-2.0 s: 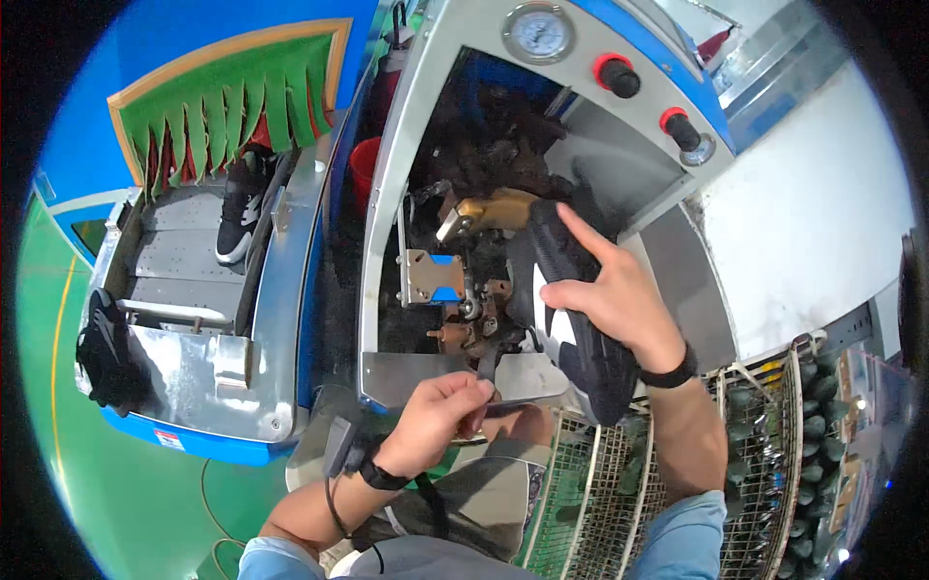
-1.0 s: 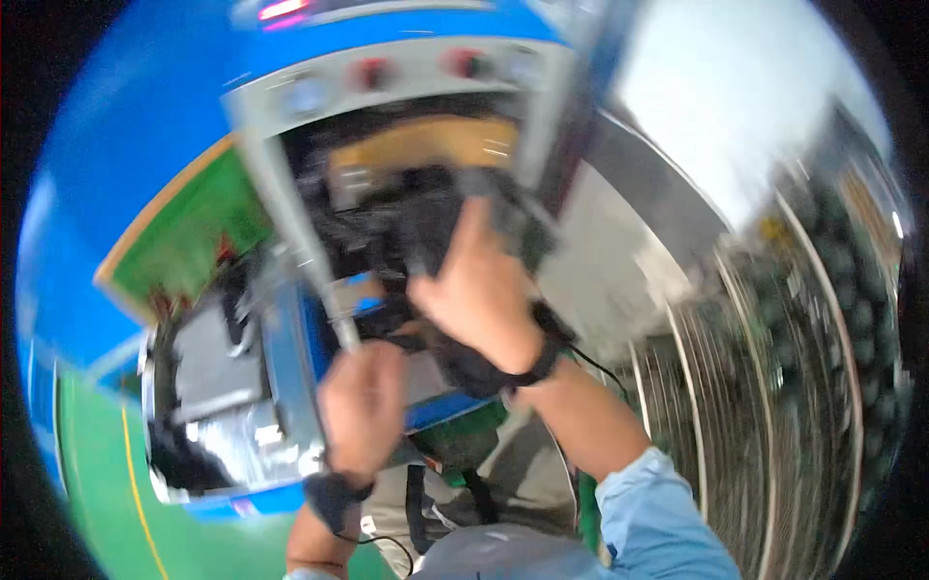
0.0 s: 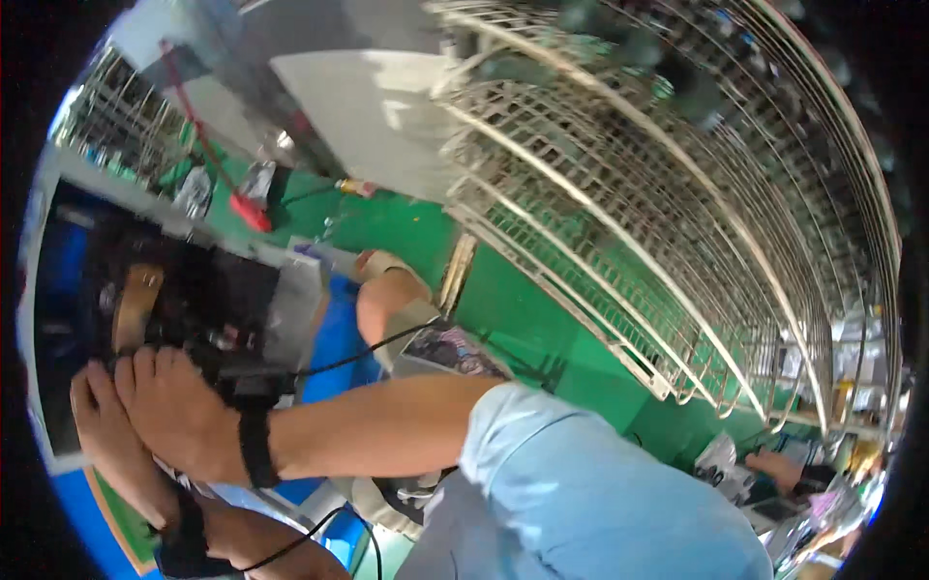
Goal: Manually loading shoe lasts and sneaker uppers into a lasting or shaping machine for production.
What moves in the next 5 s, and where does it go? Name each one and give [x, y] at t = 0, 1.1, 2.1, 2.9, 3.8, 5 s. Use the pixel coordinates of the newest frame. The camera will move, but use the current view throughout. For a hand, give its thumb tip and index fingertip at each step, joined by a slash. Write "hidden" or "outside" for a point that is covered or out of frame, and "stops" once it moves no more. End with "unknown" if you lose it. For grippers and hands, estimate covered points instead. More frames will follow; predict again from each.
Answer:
black sneaker with white trim: hidden [362, 486] [394, 419] outside outside hidden
black sneaker with white trim: [181, 473] [181, 473] [181, 473] [181, 473] [181, 473] [203, 510]
green shoe last: hidden [196, 391] [496, 162] hidden hidden hidden
left hand: [94, 359]/[96, 359] [335, 491]/[348, 467] [427, 463]/[403, 447] outside outside [200, 513]/[202, 512]
right hand: [157, 407]/[145, 367] [371, 482]/[311, 435] [535, 215]/[533, 152] [541, 110]/[541, 98] [378, 450]/[364, 442] [366, 458]/[353, 443]

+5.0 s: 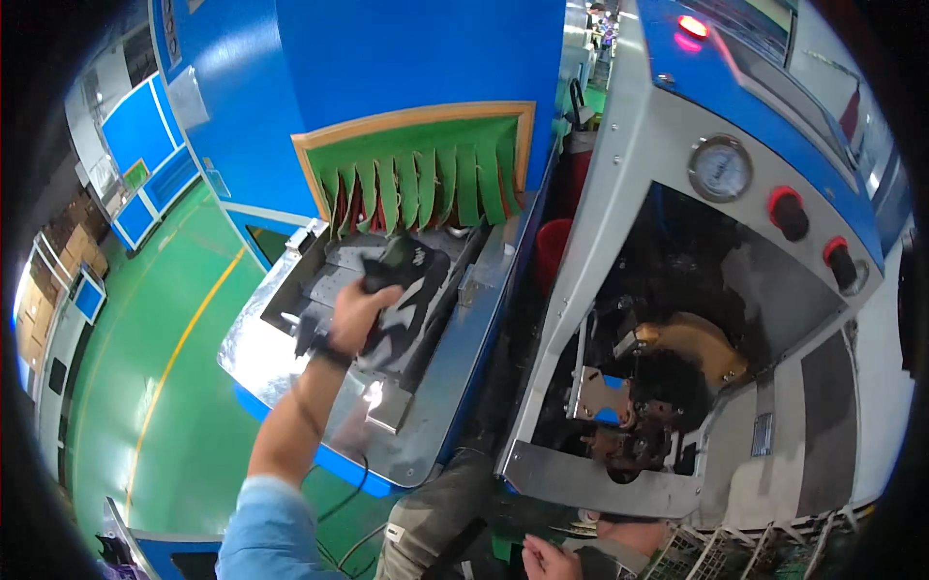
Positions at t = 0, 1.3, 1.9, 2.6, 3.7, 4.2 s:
black sneaker with white trim: [402, 302] [716, 468] [682, 440] outside [527, 577] outside
green shoe last: [389, 261] [687, 412] [671, 425] [654, 436] outside hidden
left hand: [398, 297]/[394, 291] [527, 548]/[514, 547] [523, 547]/[519, 546] [531, 539]/[567, 549] [519, 526]/[529, 533] [522, 576]/[512, 552]
right hand: [525, 555]/[531, 536] [725, 456]/[765, 379] [679, 386]/[725, 327] outside unknown

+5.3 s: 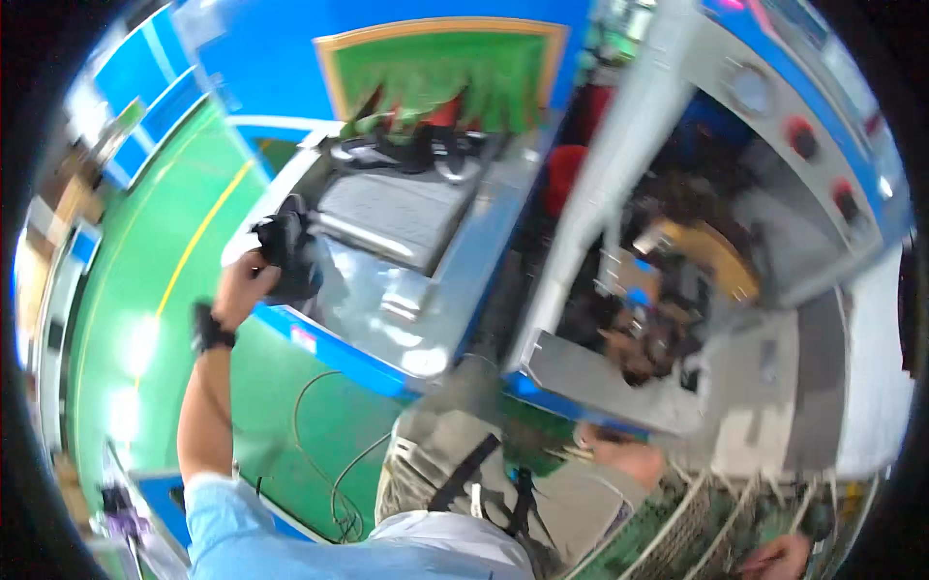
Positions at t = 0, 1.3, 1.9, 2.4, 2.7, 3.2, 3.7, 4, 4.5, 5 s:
black sneaker with white trim: [383, 152] [562, 449] [741, 431] [733, 321] [726, 332] [746, 417] [588, 536] [581, 510] [425, 370] [317, 248]
green shoe last: hidden [516, 438] [720, 373] [720, 351] [720, 338] [719, 318] [716, 363] [833, 412] hidden hidden
left hand: [279, 266]/[274, 269] [517, 496]/[534, 424] [609, 475]/[599, 471] [647, 404]/[639, 417] [640, 395]/[636, 409] [627, 470]/[631, 465] [575, 511]/[565, 496] [544, 498]/[547, 479] [502, 489]/[505, 458] [288, 286]/[280, 280]
right hand: [788, 573]/[785, 553] [536, 493]/[595, 407] [736, 423]/[789, 359] [719, 311]/[740, 251] [725, 293]/[752, 241] [728, 409]/[800, 369] [725, 439]/[713, 405] [830, 475]/[827, 428] unknown

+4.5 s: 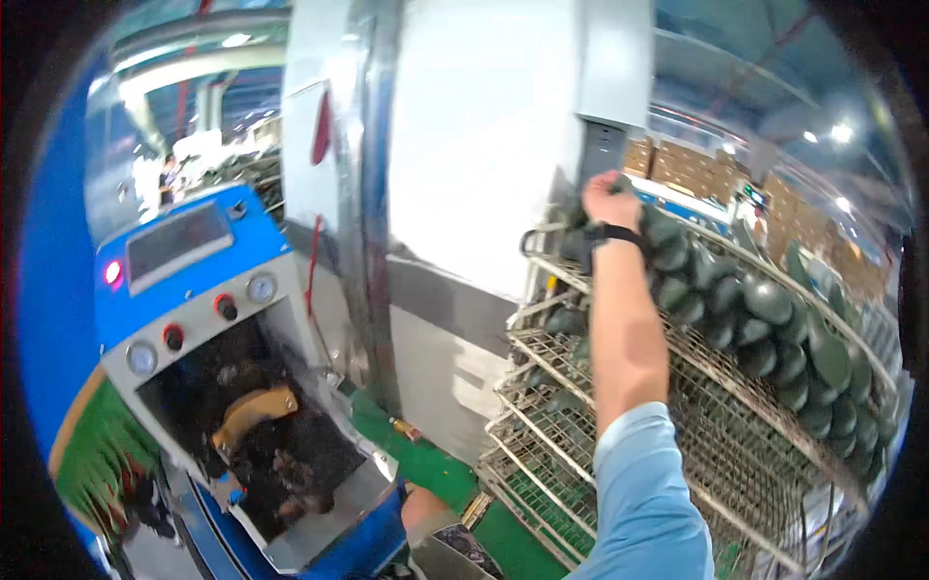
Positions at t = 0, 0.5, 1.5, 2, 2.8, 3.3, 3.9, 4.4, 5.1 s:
black sneaker with white trim: [152, 510] [152, 510] [152, 510] [152, 510] outside [376, 560] [357, 525] [302, 433] [296, 423]
green shoe last: hidden hidden hidden hidden outside [302, 560] [329, 526] hidden hidden
right hand: [628, 176]/[612, 166] [495, 334]/[496, 350] outside [413, 565]/[415, 569] outside/[319, 550] outside/[372, 537] [381, 521]/[358, 478] [280, 442]/[262, 398] [266, 422]/[249, 366]

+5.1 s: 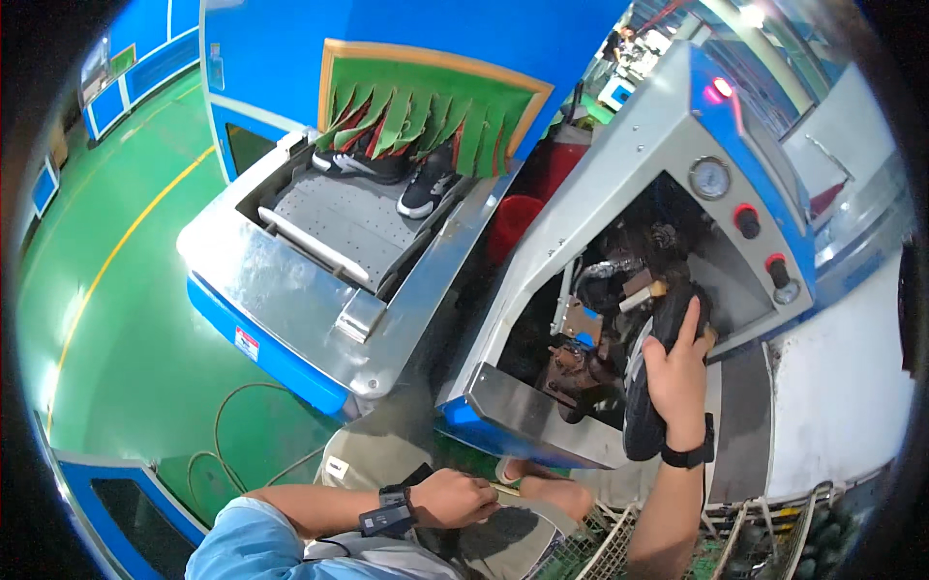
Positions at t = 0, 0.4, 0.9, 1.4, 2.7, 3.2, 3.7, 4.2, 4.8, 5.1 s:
black sneaker with white trim: [660, 370] [631, 480] [506, 507] [494, 528] [248, 253] [236, 244] stops
black sneaker with white trim: [361, 164] [361, 164] [361, 164] [361, 164] [361, 164] [366, 173] [455, 408] [572, 523] [665, 402] [654, 382]
green shoe last: hidden [647, 368] [638, 384] outside hidden hidden hidden hidden hidden hidden
green shoe last: hidden hidden hidden hidden hidden hidden [408, 380] [568, 471] [639, 352] hidden
left hand: [495, 511]/[487, 501] [530, 482]/[536, 481] [506, 503]/[491, 497] [457, 518]/[460, 501] [227, 247]/[215, 240] [354, 193]/[353, 153] [426, 440]/[422, 377] [525, 538]/[507, 539] [553, 447]/[545, 460] [557, 415]/[560, 426]
right hand: [658, 341]/[701, 299] [585, 514]/[628, 485] [667, 380]/[636, 361] outside [602, 555]/[607, 547] [537, 526]/[537, 512] [450, 482]/[509, 411] [617, 512]/[598, 478] [671, 396]/[705, 341] [650, 356]/[674, 305]

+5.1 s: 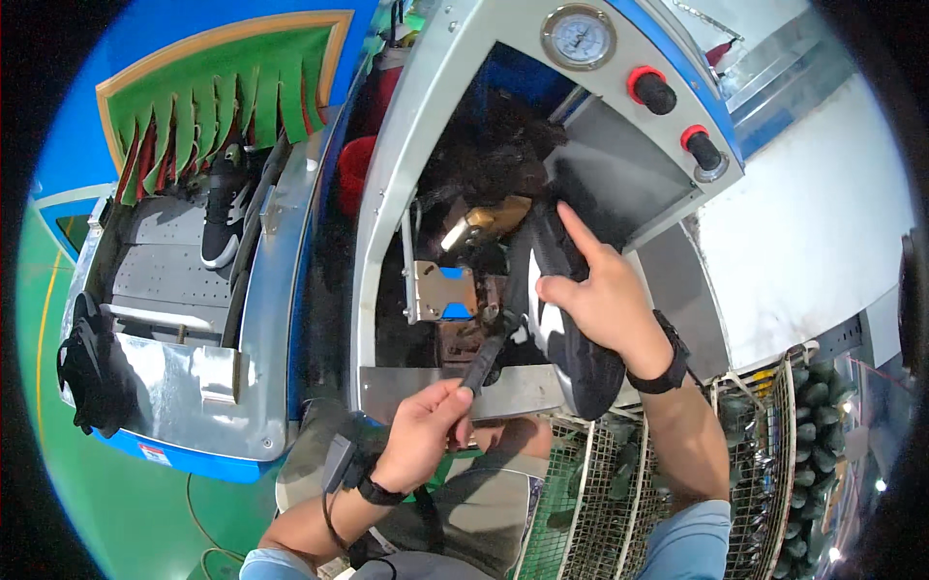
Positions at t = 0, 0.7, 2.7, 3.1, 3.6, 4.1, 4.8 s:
black sneaker with white trim: [566, 312] [558, 290] [435, 499] [412, 503] [115, 363] [129, 560] hidden
left hand: [466, 392]/[475, 400] [477, 445]/[478, 437] [423, 529]/[413, 505] [384, 520]/[375, 500] [109, 425]/[96, 411] unknown
right hand: [552, 290]/[563, 215] [555, 283]/[620, 229] [619, 530]/[644, 516] [656, 505]/[657, 508] [611, 471]/[613, 464] [486, 452]/[486, 429] [422, 490]/[416, 477]

